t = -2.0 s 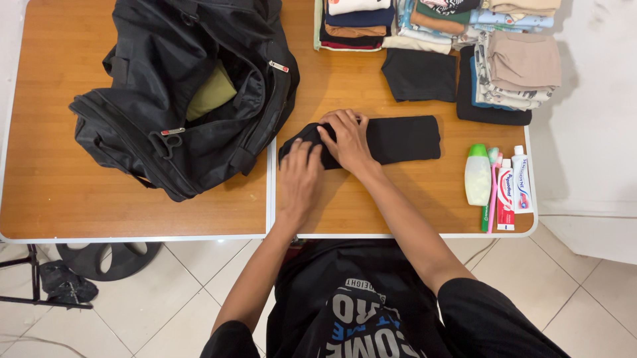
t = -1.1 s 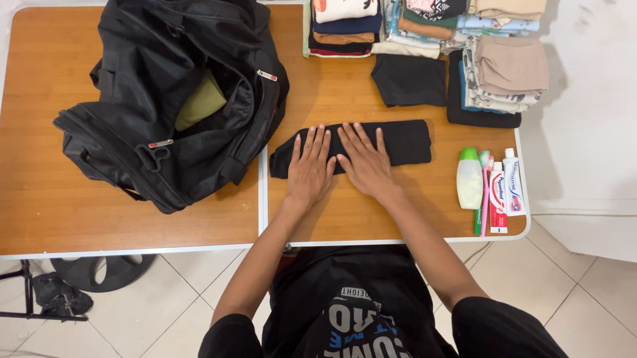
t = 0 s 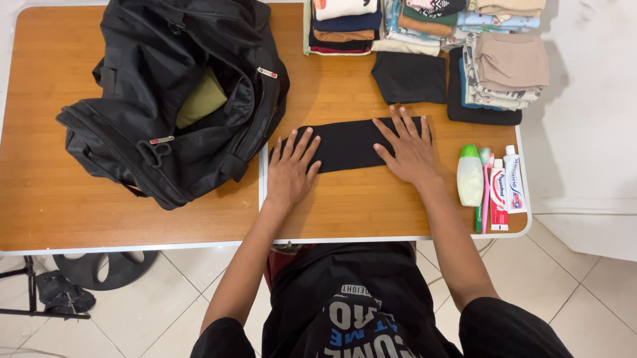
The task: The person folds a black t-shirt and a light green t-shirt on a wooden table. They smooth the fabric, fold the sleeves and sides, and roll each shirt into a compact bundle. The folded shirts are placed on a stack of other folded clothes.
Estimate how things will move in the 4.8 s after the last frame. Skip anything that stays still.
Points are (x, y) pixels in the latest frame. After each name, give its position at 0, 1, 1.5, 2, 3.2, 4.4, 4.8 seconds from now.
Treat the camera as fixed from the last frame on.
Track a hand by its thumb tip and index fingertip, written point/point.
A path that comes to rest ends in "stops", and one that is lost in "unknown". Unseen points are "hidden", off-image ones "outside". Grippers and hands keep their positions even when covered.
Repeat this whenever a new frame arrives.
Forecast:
black t-shirt: (352, 144) (348, 145) (351, 146) (350, 145) (368, 140) (373, 140) (373, 140)
left hand: (320, 164)/(317, 136) (310, 161)/(308, 137) (298, 158)/(288, 138) (288, 162)/(273, 147) (330, 166)/(343, 138) (333, 170)/(334, 139) (334, 164)/(327, 136)
right hand: (375, 147)/(376, 121) (336, 150)/(341, 124) (319, 158)/(323, 129) (319, 158)/(323, 130) (337, 158)/(341, 149) (358, 154)/(359, 131) (337, 159)/(335, 135)

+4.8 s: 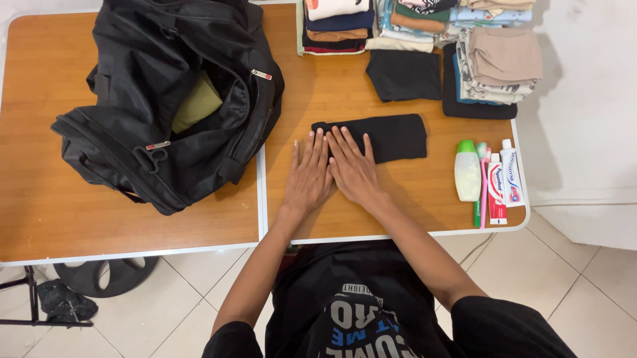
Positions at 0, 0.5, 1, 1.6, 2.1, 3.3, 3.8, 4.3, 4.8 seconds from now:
black t-shirt: (369, 139) (368, 140) (368, 140) (352, 142) (355, 139) (374, 138) stops
left hand: (330, 165)/(323, 137) (329, 167)/(321, 137) (324, 166)/(314, 135) (303, 155)/(293, 152) (321, 143)/(314, 139) (360, 166)/(366, 135) (368, 168)/(368, 137) (373, 149)/(371, 123) (373, 150)/(370, 124)
right hand: (333, 160)/(331, 136) (334, 160)/(333, 135) (338, 158)/(341, 132) (318, 158)/(326, 130) (332, 136)/(325, 127) (397, 133)/(393, 123) (396, 137)/(403, 114) (381, 141)/(392, 115) (380, 141)/(394, 114)

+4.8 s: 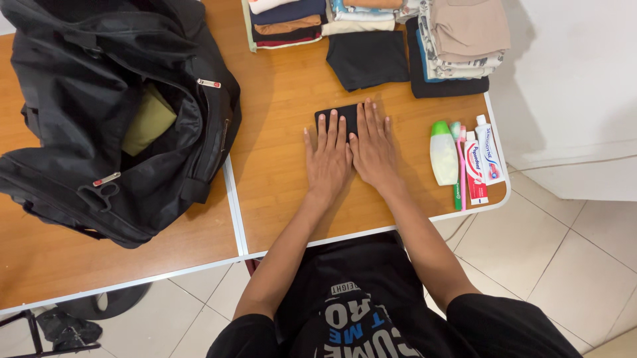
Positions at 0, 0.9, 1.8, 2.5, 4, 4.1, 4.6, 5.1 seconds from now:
black t-shirt: (346, 130) (347, 130) (351, 129) (377, 73) (371, 47) (371, 47) (371, 46) (373, 53)
left hand: (347, 144)/(341, 118) (345, 143)/(329, 119) (337, 145)/(335, 122) (359, 85)/(362, 56) (373, 59)/(370, 34) (373, 59)/(370, 34) (376, 59)/(367, 37) (366, 86)/(363, 66)
right hand: (352, 135)/(363, 105) (355, 137)/(362, 110) (365, 135)/(368, 106) (398, 74)/(400, 44) (384, 50)/(392, 25) (383, 50)/(392, 24) (383, 54)/(387, 33) (374, 85)/(372, 69)

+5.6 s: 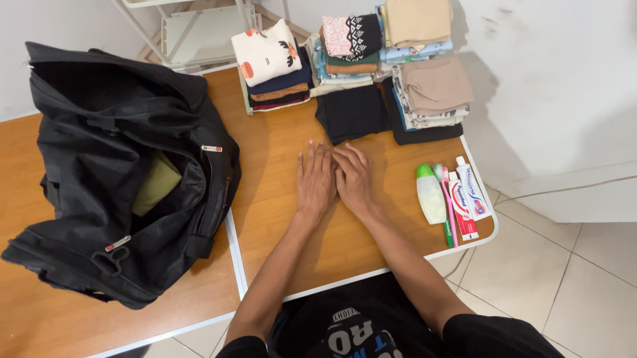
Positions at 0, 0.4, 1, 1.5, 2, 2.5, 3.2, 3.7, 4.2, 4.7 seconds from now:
light green koala t-shirt: (156, 183) (156, 183) (156, 183) (156, 183) (156, 183) (163, 196) (174, 193) (218, 181) (311, 206) (322, 206)
left hand: (333, 169)/(328, 151) (328, 182)/(322, 163) (297, 186)/(290, 172) (210, 205)/(198, 192) (159, 221)/(119, 219) (161, 224)/(123, 220) (168, 222)/(123, 210) (178, 210)/(164, 201) (286, 206)/(298, 212) (279, 207)/(284, 200)
right hand: (340, 167)/(334, 154) (334, 175)/(330, 161) (305, 179)/(300, 167) (214, 198)/(201, 190) (156, 211)/(148, 198) (170, 203)/(166, 197) (164, 195)/(168, 197) (225, 186)/(216, 172) (305, 195)/(302, 152) (332, 191)/(338, 156)

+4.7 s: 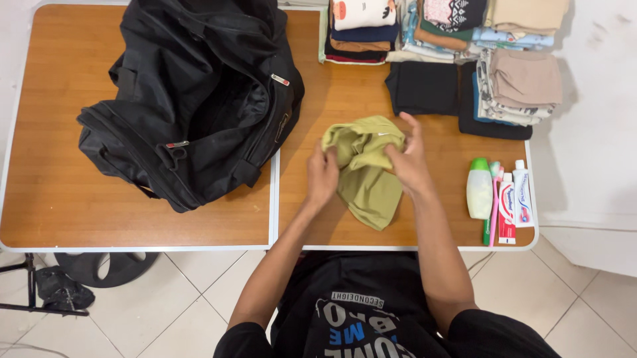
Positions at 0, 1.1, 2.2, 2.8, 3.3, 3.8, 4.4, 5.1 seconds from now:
light green koala t-shirt: (366, 165) (368, 161) (364, 145) (374, 154) (376, 160) (363, 153) (361, 154) (359, 159)
left hand: (334, 146)/(338, 143) (361, 161)/(342, 137) (339, 156)/(335, 152) (348, 164)/(345, 140) (348, 171)/(342, 149) (322, 188)/(325, 176) (345, 210)/(334, 203) (333, 157)/(317, 128)
right hand: (388, 148)/(404, 116) (392, 160)/(402, 145) (438, 164)/(446, 171) (391, 181)/(405, 158) (366, 155)/(363, 139) (330, 141)/(324, 121) (318, 151)/(315, 122) (371, 141)/(373, 123)

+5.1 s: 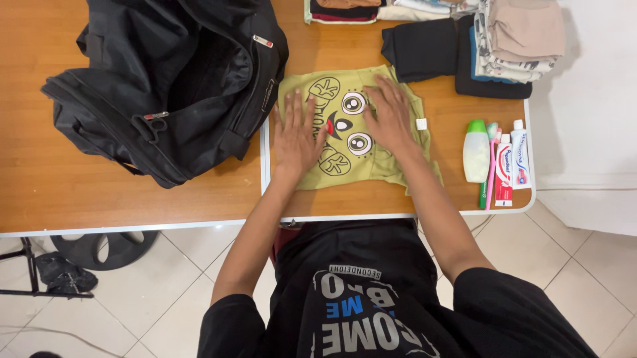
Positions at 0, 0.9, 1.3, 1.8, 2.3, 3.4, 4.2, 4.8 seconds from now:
left hand: (326, 128)/(309, 96) (311, 105)/(299, 78) (295, 109)/(284, 79) (324, 116)/(321, 93) (338, 118)/(322, 87) (327, 127)/(316, 99) (331, 157)/(316, 126) (342, 164)/(336, 135)
right hand: (366, 109)/(367, 90) (383, 135)/(394, 124) (396, 96)/(404, 92) (386, 49)/(385, 35) (357, 112)/(364, 83) (368, 114)/(384, 89) (359, 144)/(369, 115) (392, 149)/(391, 135)

